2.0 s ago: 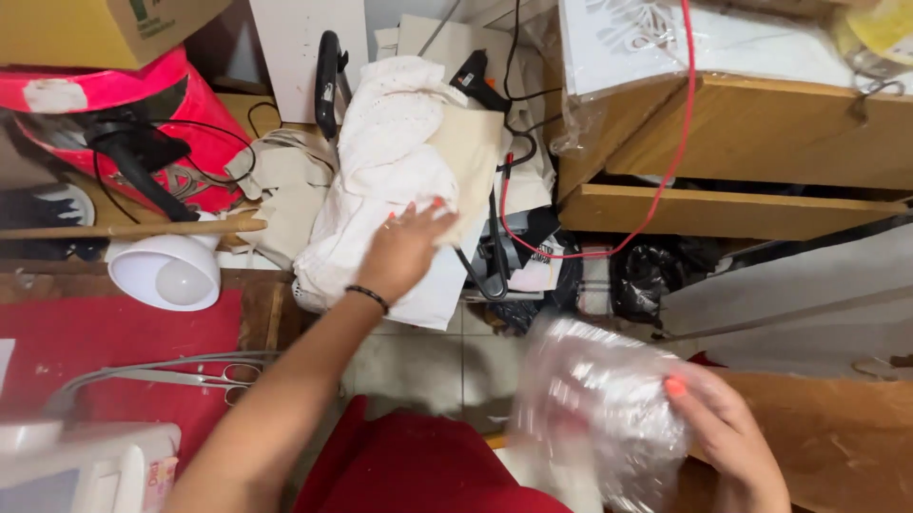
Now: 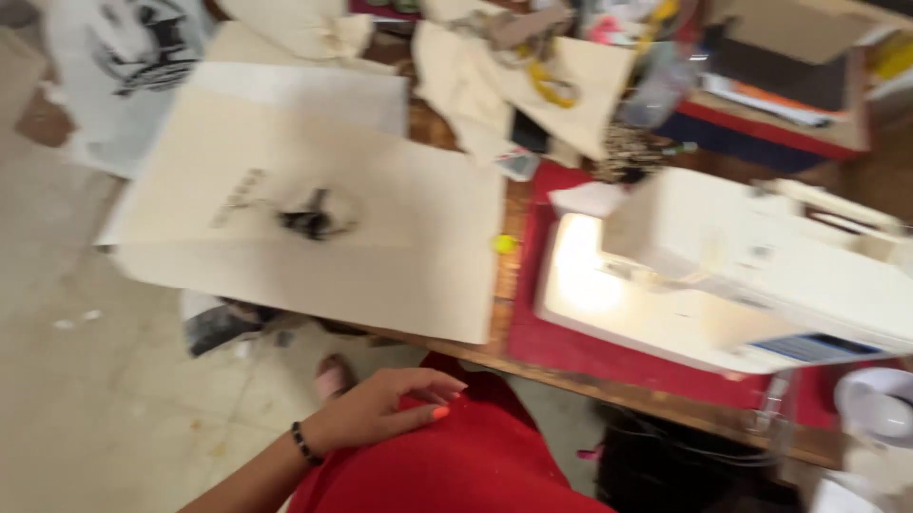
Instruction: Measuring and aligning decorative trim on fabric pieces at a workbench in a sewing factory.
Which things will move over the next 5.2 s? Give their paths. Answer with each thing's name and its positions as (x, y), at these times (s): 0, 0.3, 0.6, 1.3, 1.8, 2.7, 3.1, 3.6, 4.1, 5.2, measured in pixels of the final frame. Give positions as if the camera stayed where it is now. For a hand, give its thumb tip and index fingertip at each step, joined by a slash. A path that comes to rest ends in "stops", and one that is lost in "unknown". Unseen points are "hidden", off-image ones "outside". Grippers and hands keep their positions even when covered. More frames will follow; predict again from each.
black lace trim strip: (311, 214) (311, 214) (311, 214) (428, 217) (396, 210) (318, 191) (285, 198) (307, 132) (284, 76) (128, 5)
gold and black beaded trim: (240, 197) (240, 197) (240, 197) (311, 177) (294, 147) (254, 76) (253, 104) (247, 139) (240, 178) (206, 153)
white lace trim strip: hidden (287, 187) (287, 187) (438, 220) (429, 207) (406, 173) (344, 118) (333, 124) (277, 68) (132, 24)
tangled bundle of black, white and gold trims: (317, 218) (317, 218) (317, 218) (439, 255) (428, 247) (406, 232) (422, 236) stops
left hand: (445, 409)/(464, 388) (287, 322)/(299, 311) (258, 223)/(260, 195) (258, 141)/(268, 159) (318, 82)/(299, 102) (223, 49)/(227, 59) (323, 190)/(351, 159) (322, 150)/(349, 146) (295, 132)/(291, 152) outside

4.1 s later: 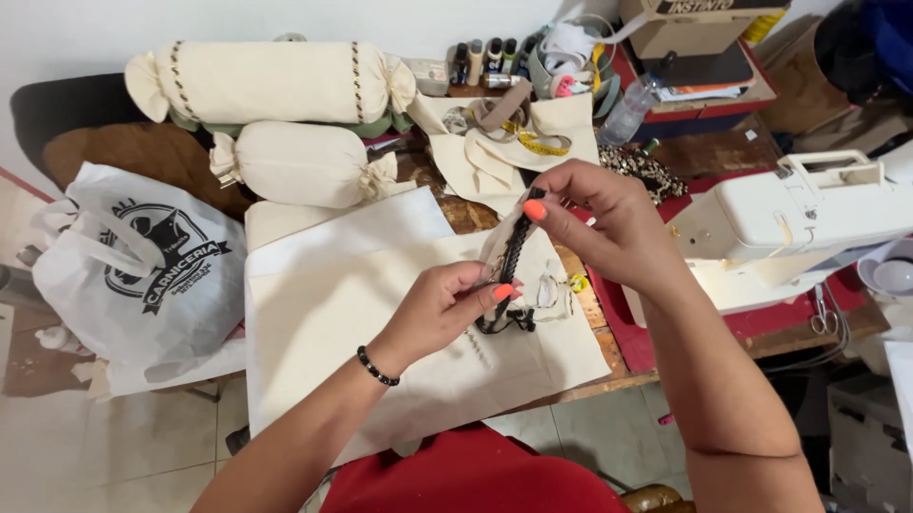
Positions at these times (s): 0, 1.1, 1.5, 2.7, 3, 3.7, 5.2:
black smartphone: (545, 184) (545, 184) (545, 184) (536, 155) (528, 153) (489, 171) (491, 177)
black lace trim strip: (511, 256) (458, 269) (373, 296) (368, 378) (367, 397) (370, 383) (387, 346)
gold and black beaded trim: (478, 346) (420, 336) (397, 332) (388, 365) (385, 372) (364, 337) (382, 346)
white lace trim strip: (495, 252) (443, 280) (400, 322) (358, 365) (349, 375) (354, 346) (374, 353)
cream fabric scrap: (511, 150) (511, 150) (511, 150) (511, 127) (507, 122) (493, 92) (493, 92)
left hand: (504, 290)/(497, 306) (460, 245)/(460, 237) (349, 244)/(357, 247) unknown
right hand: (534, 209)/(530, 203) (464, 214)/(471, 209) (425, 369)/(425, 369) (523, 172)/(562, 155) (517, 169)/(553, 145) (480, 198)/(515, 166) (531, 165)/(525, 171)

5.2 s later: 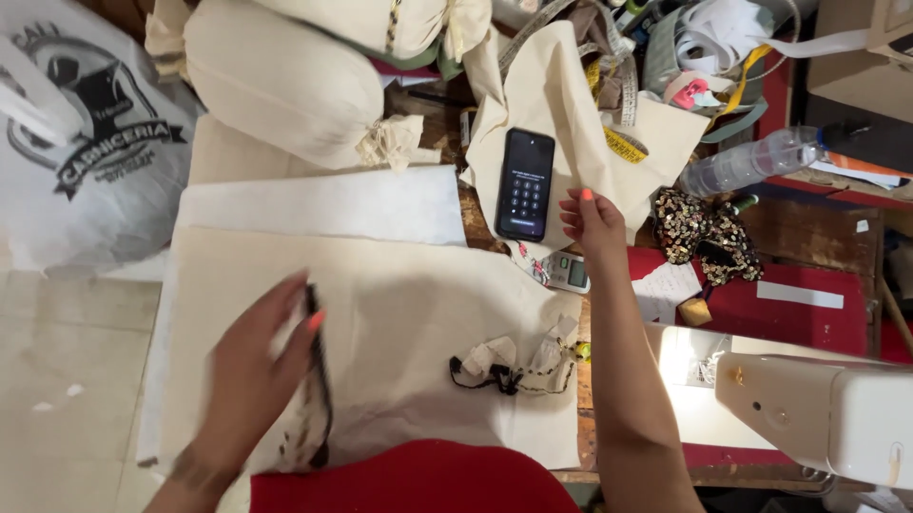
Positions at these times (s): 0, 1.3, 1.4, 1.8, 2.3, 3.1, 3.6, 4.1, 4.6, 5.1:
black smartphone: (525, 185) (546, 199) (550, 200) (550, 199) (555, 203) (546, 194) (524, 184) (517, 184) stops
black lace trim strip: (322, 378) (362, 383) (362, 383) (362, 383) (362, 383) (362, 383) (362, 383) (362, 383) (362, 383) (360, 370)
gold and black beaded trim: (301, 425) hidden hidden hidden hidden hidden hidden (331, 387) stops
white lace trim strip: (292, 416) (340, 427) (340, 427) (340, 427) (340, 427) (340, 427) (340, 427) (340, 427) (340, 427) (360, 367)
left hand: (323, 327)/(315, 293) (509, 212)/(519, 194) (511, 213)/(522, 194) (511, 211)/(523, 195) (512, 214)/(524, 198) (511, 204)/(518, 193) (507, 176)/(500, 178) (438, 246)/(442, 217) (307, 348)/(299, 329) (335, 318)/(322, 292)
right hand: (582, 194)/(571, 193) (587, 181)/(541, 187) (589, 183)/(543, 188) (590, 187)/(543, 188) (599, 179)/(530, 173) (600, 189)/(548, 177) (579, 207)/(573, 197) (571, 222)/(585, 204) (375, 300)/(371, 294) (348, 314)/(353, 288)

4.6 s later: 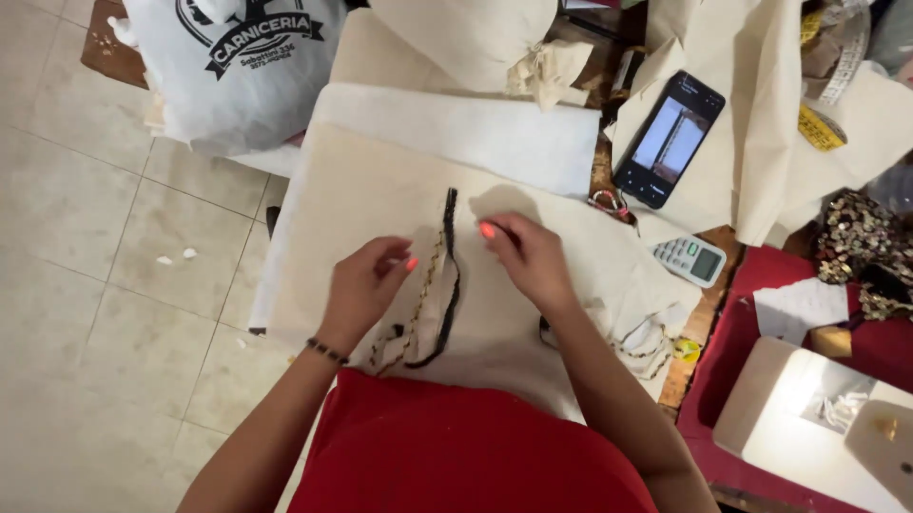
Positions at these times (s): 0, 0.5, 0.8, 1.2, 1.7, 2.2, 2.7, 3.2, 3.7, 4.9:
black lace trim strip: (455, 285) (455, 295) (463, 307) (484, 296) (476, 291) (353, 355) (385, 294) (346, 261) (339, 260) (353, 262)
gold and black beaded trim: (425, 292) (425, 306) (432, 311) (462, 291) (454, 293) (373, 384) (413, 298) (387, 285) (344, 298) (348, 274)
white lace trim strip: (438, 292) (440, 301) (440, 309) (456, 300) (445, 310) (386, 373) (405, 295) (370, 260) (367, 259) (372, 265)
left hand: (411, 260)/(408, 240) (440, 239)/(433, 210) (459, 236)/(450, 213) (476, 232)/(476, 221) (452, 240)/(448, 230) (276, 327)/(282, 335) (303, 356)/(287, 357) (318, 349)/(307, 354) (304, 358)/(304, 353) (307, 355)/(301, 353)
right hand: (490, 231)/(485, 224) (453, 239)/(463, 214) (454, 239)/(466, 219) (485, 232)/(487, 219) (473, 281)/(454, 247) (453, 389)/(417, 355) (486, 229)/(472, 208) (410, 171)/(397, 165) (397, 277)/(392, 262) (386, 242)/(388, 223)

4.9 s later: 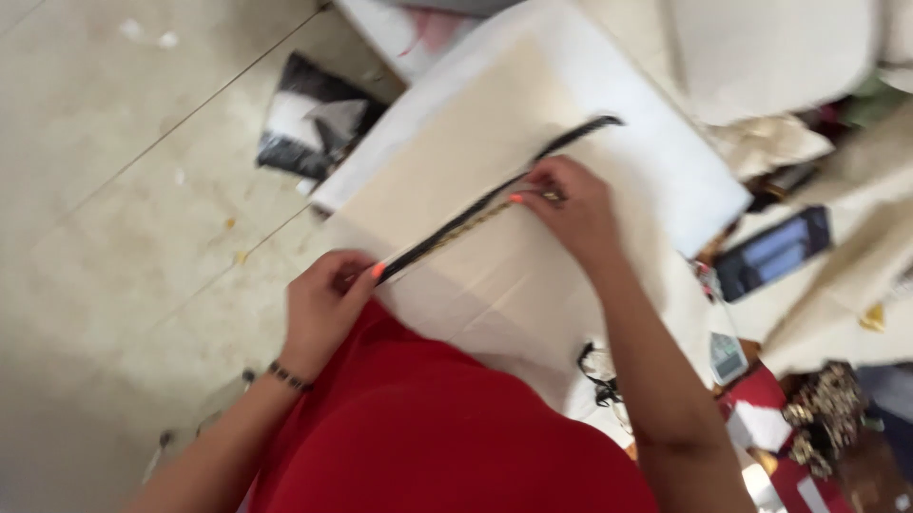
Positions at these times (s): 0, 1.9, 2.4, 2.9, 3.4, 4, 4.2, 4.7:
black lace trim strip: (485, 201) (453, 183) (493, 195) (478, 197) (480, 199) (487, 194) (482, 194) (509, 169)
gold and black beaded trim: (488, 215) (411, 217) (477, 202) (489, 197) (502, 195) (506, 195) (503, 198) (517, 190)
white lace trim strip: (482, 209) hidden (489, 189) (482, 203) (490, 202) (496, 197) (490, 198) (528, 169)
left hand: (377, 266)/(367, 259) (350, 264)/(341, 264) (389, 278)/(365, 255) (379, 279)/(378, 261) (379, 278)/(381, 262) (383, 282)/(387, 266) (378, 282)/(378, 265) (446, 252)/(440, 223)
right hand: (515, 197)/(530, 179) (524, 200)/(527, 183) (526, 183)/(539, 164) (531, 172)/(541, 159) (409, 278)/(409, 267) (408, 269)/(408, 263) (471, 245)/(478, 243) (490, 229)/(491, 214)

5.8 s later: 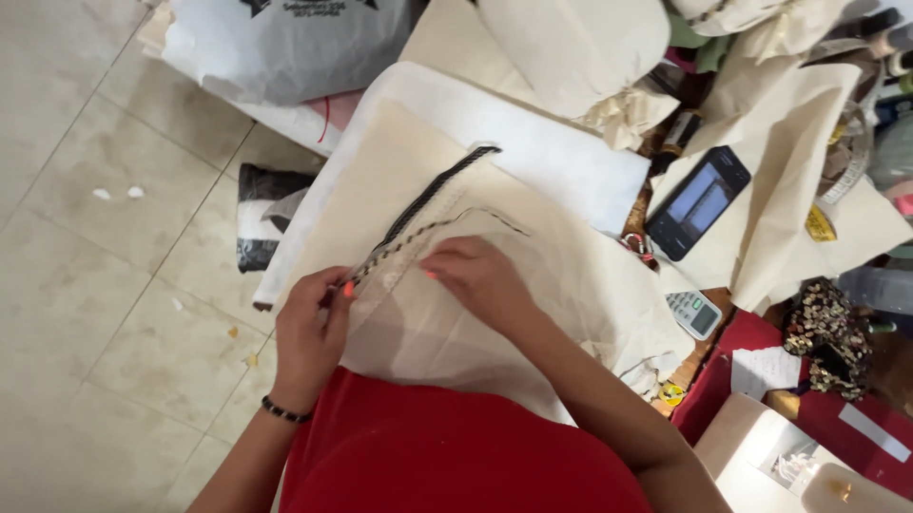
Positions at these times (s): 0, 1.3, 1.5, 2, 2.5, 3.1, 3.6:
black lace trim strip: (418, 204) (409, 157) stops
gold and black beaded trim: (425, 229) (439, 164) stops
white lace trim strip: (407, 254) (439, 192) (395, 289) (399, 388) (433, 390) (409, 293) (415, 271)
left hand: (348, 286)/(348, 269) (417, 304)/(401, 235) (376, 305)/(383, 277) (344, 395)/(347, 379) (337, 401)/(341, 393) (357, 380)/(360, 383) (362, 366)/(367, 354)
right hand: (433, 270)/(425, 267) (401, 264)/(416, 271) (402, 266)/(414, 277) (443, 401)/(443, 384) (517, 390)/(519, 378) (472, 208)/(475, 200) (469, 170)/(459, 147)

